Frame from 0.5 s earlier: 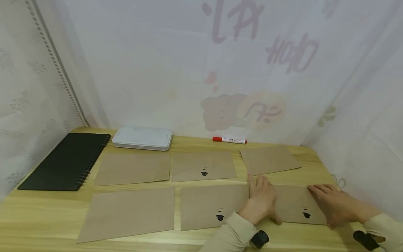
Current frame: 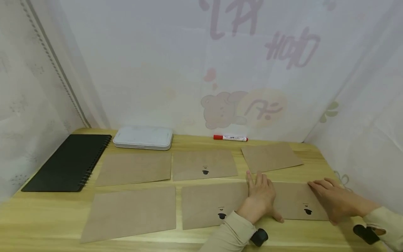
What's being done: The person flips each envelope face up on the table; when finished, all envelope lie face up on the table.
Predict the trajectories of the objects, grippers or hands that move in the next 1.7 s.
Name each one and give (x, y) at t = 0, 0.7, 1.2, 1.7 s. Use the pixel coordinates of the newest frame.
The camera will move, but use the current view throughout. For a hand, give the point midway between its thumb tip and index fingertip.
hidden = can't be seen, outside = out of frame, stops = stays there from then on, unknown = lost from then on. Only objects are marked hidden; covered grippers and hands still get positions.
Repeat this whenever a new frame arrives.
left hand: (273, 203) (269, 184) (255, 176) unknown
right hand: (320, 203) (300, 166) (281, 151) unknown

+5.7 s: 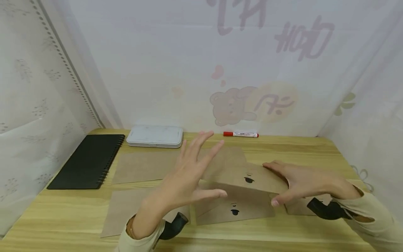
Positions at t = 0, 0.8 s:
brown paper envelope: (247, 175) (256, 188)
left hand: (222, 170) (226, 195)
right hand: (263, 183) (269, 200)

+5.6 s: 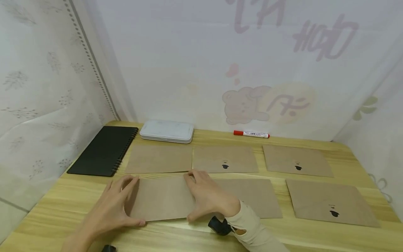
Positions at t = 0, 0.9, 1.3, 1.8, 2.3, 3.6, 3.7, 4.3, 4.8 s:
brown paper envelope: (161, 199) (198, 174) (199, 173) (199, 169) (207, 152) (169, 160) (167, 156) (180, 165) (173, 174)
left hand: (138, 200) (173, 172) (175, 171) (170, 160) (154, 158) (148, 143) (151, 142) unknown
right hand: (182, 197) (218, 176) (219, 175) (220, 172) (224, 160) (194, 175) (199, 172) (199, 180) (195, 189)

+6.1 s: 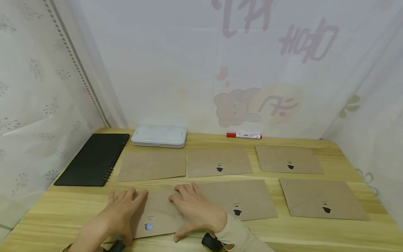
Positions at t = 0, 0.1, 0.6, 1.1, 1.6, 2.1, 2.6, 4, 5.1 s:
brown paper envelope: (156, 211) (155, 211) (156, 201) (156, 218) stops
brown paper envelope: (153, 165) (153, 165) (153, 165) (153, 165) (153, 165) (155, 163) (154, 169) (227, 185) (227, 192)
left hand: (134, 219) (133, 218) (131, 212) (116, 186) (121, 170) (125, 168) (128, 172) (183, 180) (187, 182)
right hand: (166, 222) (165, 221) (162, 214) (160, 195) (173, 166) (174, 166) (172, 170) (240, 187) (239, 195)

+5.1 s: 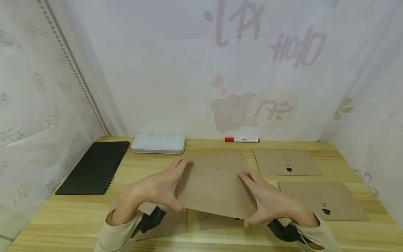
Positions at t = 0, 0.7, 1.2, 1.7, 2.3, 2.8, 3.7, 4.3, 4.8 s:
brown paper envelope: (215, 191) (237, 157) (211, 171) (208, 171) (210, 171) (200, 177) (201, 178) (197, 189) (161, 173)
left hand: (184, 186) (178, 153) (179, 167) (180, 162) (187, 150) (187, 156) (180, 171) (175, 186) (145, 178)
right hand: (236, 198) (251, 170) (229, 180) (225, 181) (239, 174) (218, 198) (218, 191) (206, 196) (172, 179)

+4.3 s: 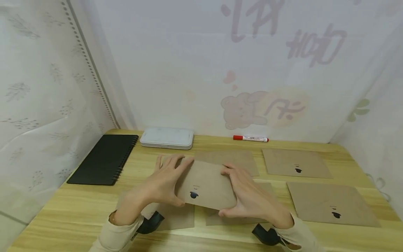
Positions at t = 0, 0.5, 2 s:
brown paper envelope: (207, 184) (171, 168) hidden
left hand: (184, 181) (154, 172) unknown
right hand: (215, 193) (181, 174) unknown

